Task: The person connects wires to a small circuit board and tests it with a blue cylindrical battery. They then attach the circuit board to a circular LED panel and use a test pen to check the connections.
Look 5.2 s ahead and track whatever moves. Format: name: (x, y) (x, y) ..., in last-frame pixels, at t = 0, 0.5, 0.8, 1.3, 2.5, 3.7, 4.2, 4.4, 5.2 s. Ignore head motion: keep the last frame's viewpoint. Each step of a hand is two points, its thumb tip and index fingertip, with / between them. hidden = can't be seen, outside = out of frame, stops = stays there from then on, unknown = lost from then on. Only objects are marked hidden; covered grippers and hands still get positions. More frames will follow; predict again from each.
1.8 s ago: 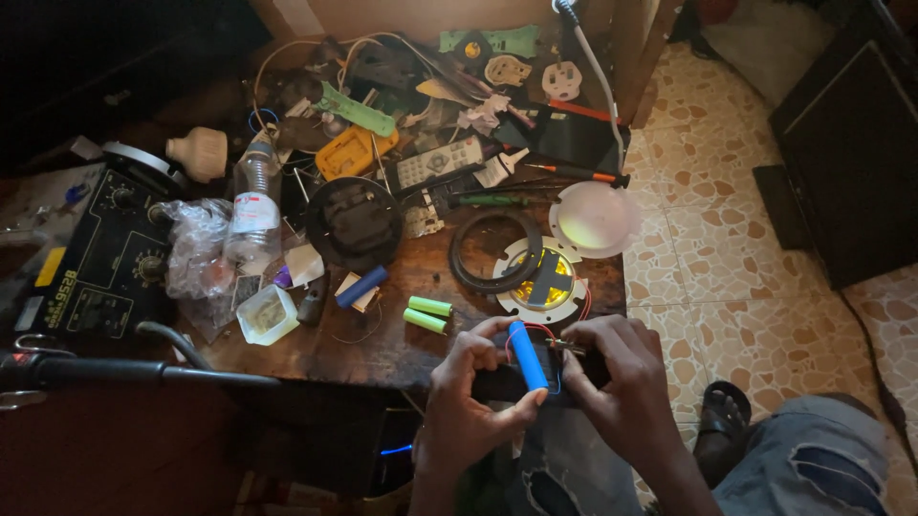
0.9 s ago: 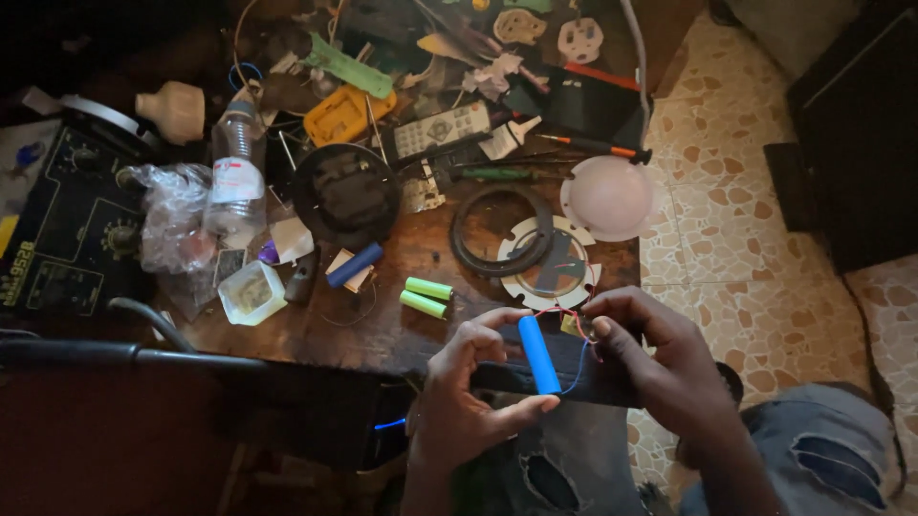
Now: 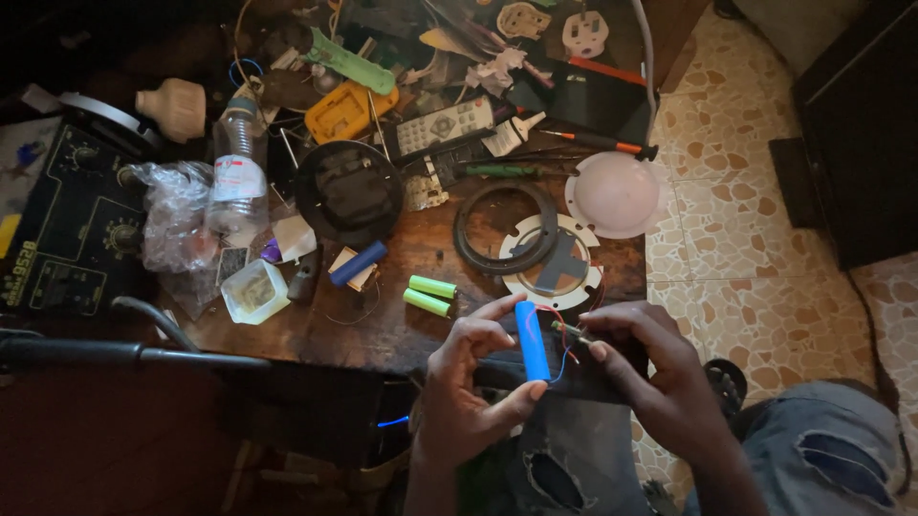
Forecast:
left hand: (541, 384)/(509, 346) (547, 399)/(500, 362) (534, 384)/(509, 301) (547, 397)/(514, 304) (545, 394)/(510, 301) (541, 392)/(504, 294) (548, 401)/(510, 295) stops
right hand: (594, 346)/(582, 322) (554, 333)/(543, 335) (549, 345)/(529, 333) (552, 315)/(567, 300) (544, 304)/(547, 284) (554, 305)/(561, 284) (547, 309)/(547, 284) (577, 295)/(572, 271) (584, 356)/(582, 331)

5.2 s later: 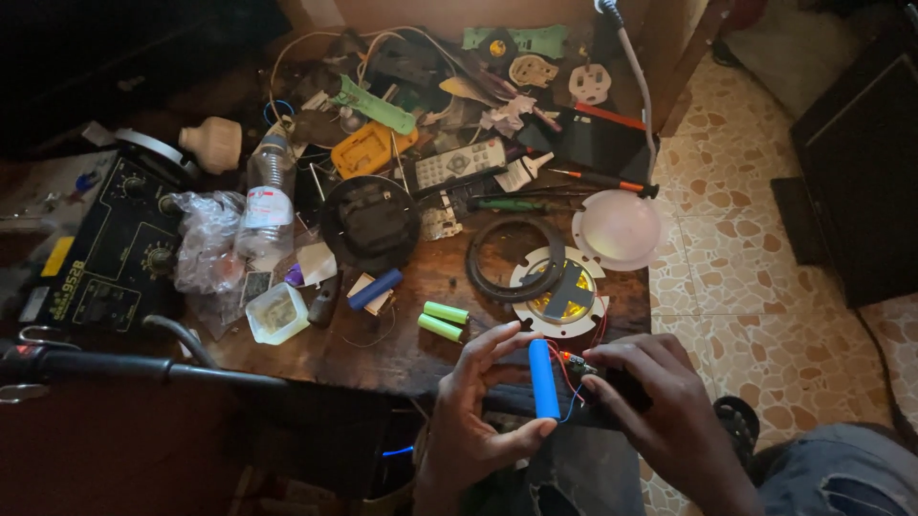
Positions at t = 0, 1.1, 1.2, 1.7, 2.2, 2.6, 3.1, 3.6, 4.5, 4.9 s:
left hand: (553, 421)/(518, 324) (553, 423)/(517, 326) (555, 424)/(518, 328) (556, 419)/(520, 327) (559, 419)/(524, 329) (560, 418)/(524, 327) (560, 416)/(525, 326) (561, 424)/(525, 332) (553, 423)/(528, 348) (554, 425)/(524, 351)

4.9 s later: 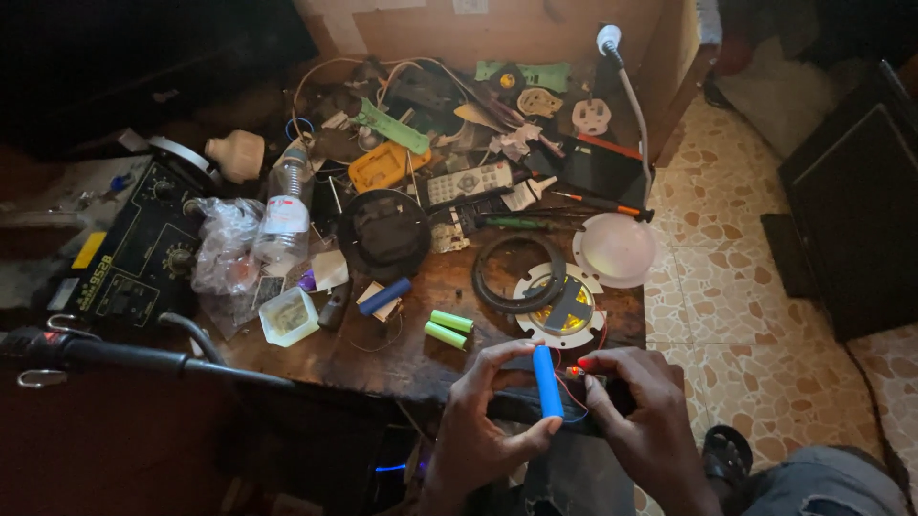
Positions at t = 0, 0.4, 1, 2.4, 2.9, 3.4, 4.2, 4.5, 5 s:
bright blue cylindrical battery: (548, 381) (548, 376) (548, 376) (535, 352) (548, 371) stops
left hand: (560, 417)/(533, 349) (564, 423)/(531, 348) (562, 426)/(529, 349) (548, 384)/(519, 332) (564, 414)/(531, 343) stops
right hand: (588, 382)/(582, 368) (645, 398)/(635, 368) (560, 395)/(572, 395) (600, 404)/(602, 410) (600, 392)/(604, 390) (608, 383)/(610, 379) (589, 415)/(588, 407) (584, 406)/(596, 419) (576, 413)/(588, 420)

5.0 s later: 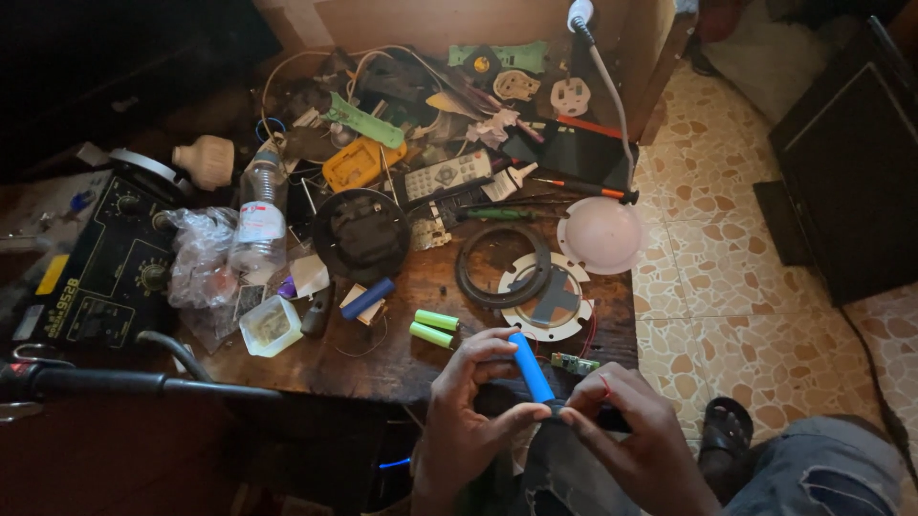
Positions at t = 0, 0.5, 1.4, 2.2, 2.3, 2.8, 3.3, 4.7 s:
small green circuit board with wires: (575, 364) (575, 364) (569, 357) (596, 374) (596, 373) (588, 374) (585, 374) (581, 367)
left hand: (548, 410)/(517, 346) (546, 407)/(505, 363) (538, 410)/(510, 371) (550, 407)/(509, 379) (548, 404)/(509, 377) (551, 408)/(512, 379) (544, 404)/(515, 378) (558, 420)/(520, 391)
right hand: (563, 411)/(576, 417) (587, 423)/(584, 386) (569, 376)/(565, 357) (594, 381)/(602, 385) (593, 381)/(602, 386) (589, 379)/(599, 386) (593, 375)/(596, 371) (601, 379)/(607, 364)

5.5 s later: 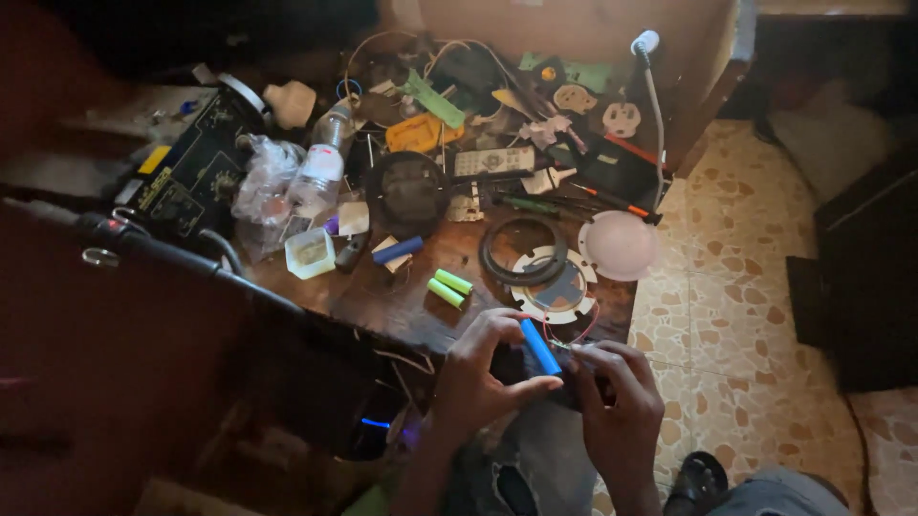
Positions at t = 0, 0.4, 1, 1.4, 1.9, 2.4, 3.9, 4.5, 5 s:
bright blue cylindrical battery: (539, 347) (513, 324) (503, 324) stops
small green circuit board with wires: (565, 347) (561, 344) (575, 352) (586, 353) (583, 358) (571, 319) (516, 301) (547, 300) (535, 298)
round white LED panel: (554, 284) (554, 284) (554, 284) (554, 284) (555, 285) (541, 275) (531, 289) (540, 296) (538, 296)
left hand: (564, 382)/(523, 343) (529, 353)/(503, 315) (530, 345)/(532, 316) (549, 317)/(555, 300) (563, 332)/(566, 294) (501, 273)/(509, 275) (488, 269)/(490, 277) (496, 314)/(514, 291) (520, 281)/(518, 292)
right hand: (577, 364)/(576, 351) (570, 365)/(574, 354) (595, 367)/(596, 358) (609, 369)/(610, 362) (606, 370)/(604, 367) (594, 374)/(589, 348) (517, 310)/(532, 290) (561, 307)/(551, 297) (555, 314)/(543, 306)

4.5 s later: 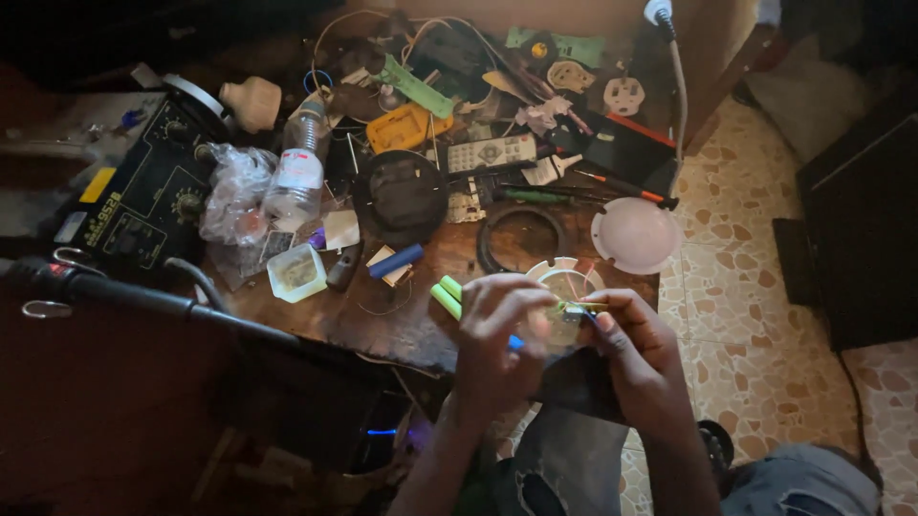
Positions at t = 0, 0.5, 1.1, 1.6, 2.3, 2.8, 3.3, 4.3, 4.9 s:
small green circuit board with wires: (581, 310) (572, 310) (571, 304) (579, 315) (594, 315) (588, 317) (577, 306) (577, 309) (558, 332)
round white LED panel: (562, 298) (556, 277) (547, 252) (551, 260) (564, 264) (565, 264) (565, 263) (553, 290) (557, 321)
left hand: (533, 335)/(550, 306) (560, 298)/(556, 308) (542, 270)/(540, 300) (555, 288)/(563, 310) (579, 302)/(588, 314) (591, 306)/(590, 294) (569, 302)/(563, 300) (597, 324)/(571, 281) (596, 323)/(554, 294)
right hand: (599, 317)/(585, 305) (590, 323)/(575, 315) (599, 318)/(578, 319) (603, 325)/(587, 312) (611, 312)/(585, 318) (605, 321)/(587, 321) (598, 330)/(589, 318) (590, 313)/(585, 286) (608, 108)/(692, 35)

